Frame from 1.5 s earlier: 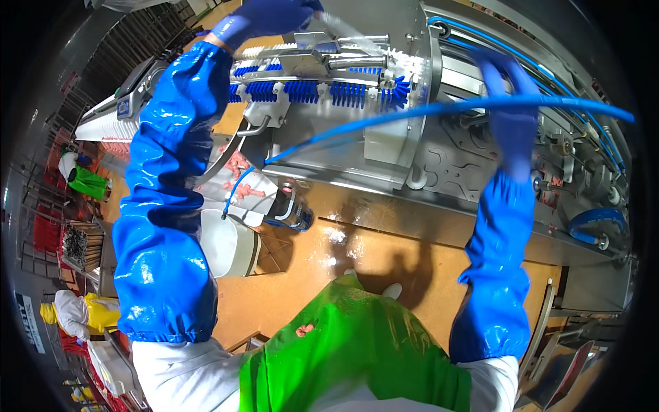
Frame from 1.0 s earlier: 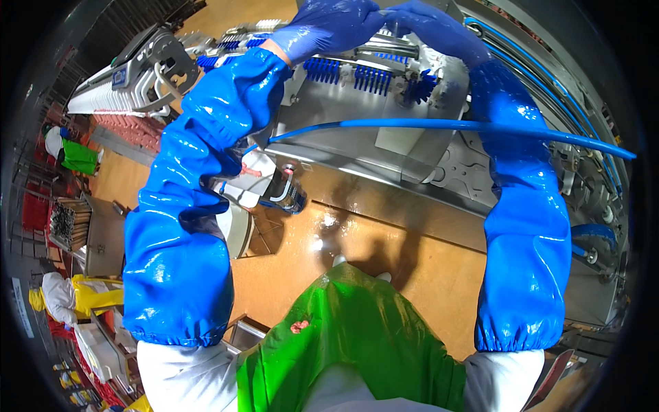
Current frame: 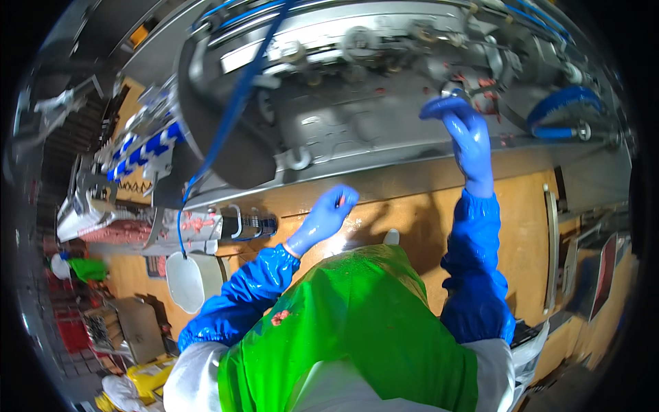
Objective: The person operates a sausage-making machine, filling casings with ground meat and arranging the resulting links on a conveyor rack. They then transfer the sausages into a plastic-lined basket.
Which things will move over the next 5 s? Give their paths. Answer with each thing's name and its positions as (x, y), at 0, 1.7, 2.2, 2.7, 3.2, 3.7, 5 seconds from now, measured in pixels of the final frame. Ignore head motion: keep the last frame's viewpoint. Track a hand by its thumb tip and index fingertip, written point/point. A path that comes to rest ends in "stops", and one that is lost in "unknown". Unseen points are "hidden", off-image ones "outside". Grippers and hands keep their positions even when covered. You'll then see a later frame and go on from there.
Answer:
left hand: (352, 202)/(354, 201) (336, 67)/(327, 64) (274, 91)/(284, 92) (272, 81)/(275, 88) (264, 72)/(274, 78) (269, 71)/(277, 74) (289, 79)/(295, 87)

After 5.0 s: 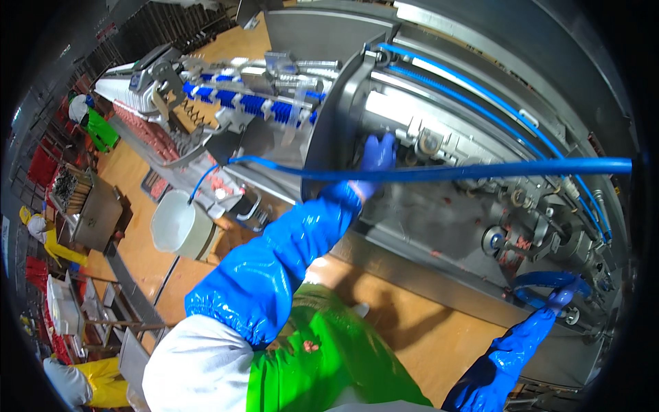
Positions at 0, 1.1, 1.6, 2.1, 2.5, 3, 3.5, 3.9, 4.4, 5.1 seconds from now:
thin blue hose: (402, 175) (402, 175) (418, 236) (338, 161) (319, 138) (271, 156) (247, 171) (248, 184) (247, 213) (234, 201)
curved steel machine cover: (525, 62) hidden hidden hidden hidden (388, 127) (422, 139) stops
pile of sausage scraps: (218, 185) (218, 185) (218, 185) (218, 185) (218, 185) (218, 185) (218, 185) (218, 185) (226, 153) (205, 168)
left hand: (396, 143)/(395, 152) (241, 156)/(246, 153) (233, 169)/(234, 173) (211, 170)/(215, 174) (202, 168)/(204, 170) (192, 188)/(194, 192) (191, 201)/(192, 202) (187, 222)/(187, 221) (183, 231)/(180, 229) (182, 229)/(180, 228)

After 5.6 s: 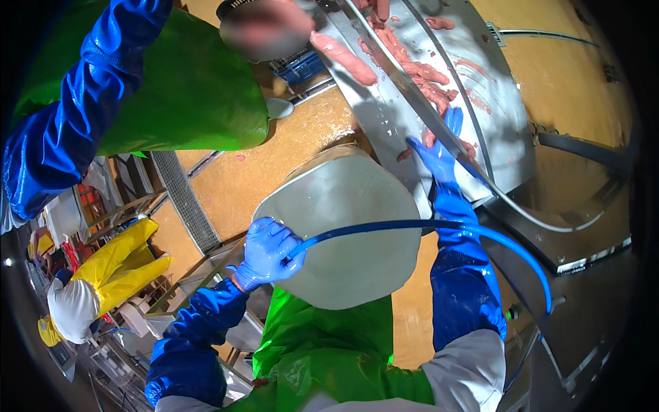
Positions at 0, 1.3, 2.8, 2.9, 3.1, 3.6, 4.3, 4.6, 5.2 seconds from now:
thin blue hose: (432, 224) (496, 215) stops
left hand: (297, 249)/(293, 250) (352, 287)/(365, 262) (215, 223)/(219, 222) (213, 215)/(217, 214) (193, 198)/(197, 201) (208, 187)/(209, 190) (330, 258)/(332, 253) (329, 179)/(335, 183) (296, 147)/(302, 154)
right hand: (407, 142)/(446, 112) (345, 261)/(350, 256) (490, 286)/(486, 277) (464, 288)/(460, 280) (360, 247)/(356, 239) (367, 219)/(360, 213) (378, 226)/(382, 219) (499, 392)/(529, 368) (437, 282)/(446, 264)

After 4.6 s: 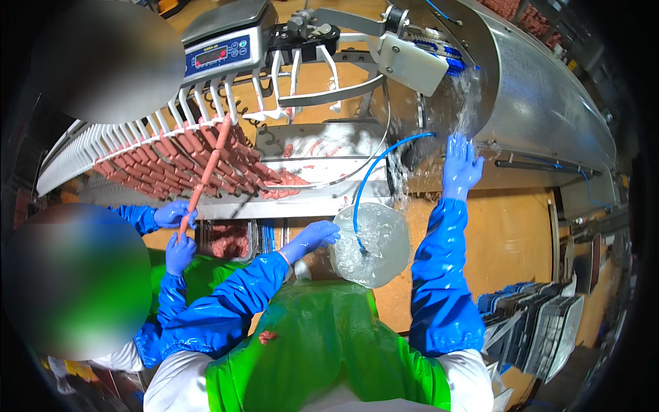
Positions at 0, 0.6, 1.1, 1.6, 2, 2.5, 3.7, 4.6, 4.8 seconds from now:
string of linked sausages: hidden hidden hidden (366, 66) (354, 107) (323, 137) (311, 141) (285, 145) (285, 139)
left hand: (335, 228)/(339, 231) (315, 231)/(319, 235) (331, 217)/(333, 215) (354, 143)/(332, 119) (344, 122)/(336, 110) (326, 144)/(329, 147) (301, 146)/(304, 143) (290, 176)/(300, 175) (290, 173)/(296, 168)
right hand: (482, 157)/(470, 139) (422, 206)/(412, 198) (394, 229)/(386, 232) (395, 254)/(389, 254) (395, 262)/(389, 261) (367, 198)/(356, 199) (316, 188)/(310, 197) (292, 175)/(293, 178) (288, 174)/(289, 175)

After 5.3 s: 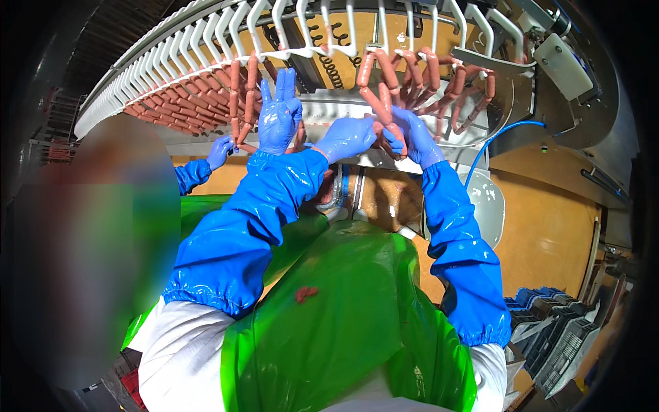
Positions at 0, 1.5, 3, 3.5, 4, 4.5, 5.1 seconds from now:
string of linked sausages: (402, 88) (369, 88) (373, 93) (362, 94) stops
string of linked sausages: hidden hidden hidden (480, 98) (480, 98) (471, 137) (454, 129)
left hand: (379, 131)/(370, 126) (337, 160)/(339, 162) (340, 137)/(338, 136) (333, 142)/(335, 148) (417, 177)/(412, 177) (508, 139)/(508, 142) (487, 153)/(490, 149)
right hand: (393, 108)/(379, 113) (341, 137)/(345, 143) (331, 131)/(334, 131) (464, 162)/(462, 162) (485, 127)/(480, 120) (490, 199)/(477, 202) (477, 190)/(468, 192)

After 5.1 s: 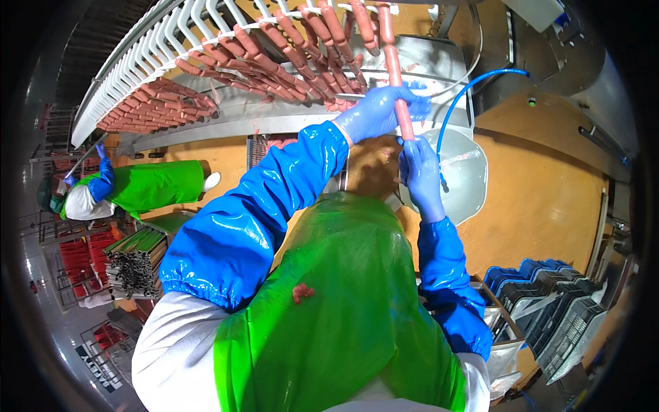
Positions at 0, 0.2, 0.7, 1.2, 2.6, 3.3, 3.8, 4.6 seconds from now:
string of linked sausages: (395, 77) (412, 73) (476, 37) (408, 79) (431, 76) (364, 71) (354, 65) (392, 55)
left hand: (417, 93)/(426, 89) (401, 93)/(418, 94) (377, 49)/(374, 38) (354, 146)/(362, 141) (324, 114)/(331, 119) (329, 136)/(332, 123) (273, 176)/(277, 188) (222, 234)/(225, 234)
right hand: (408, 143)/(400, 147) (393, 145)/(388, 152) (390, 19)/(386, 40) (364, 133)/(362, 126) (362, 108)/(353, 120) (318, 125)/(316, 133) (306, 122)/(317, 123) (332, 114)/(339, 122)

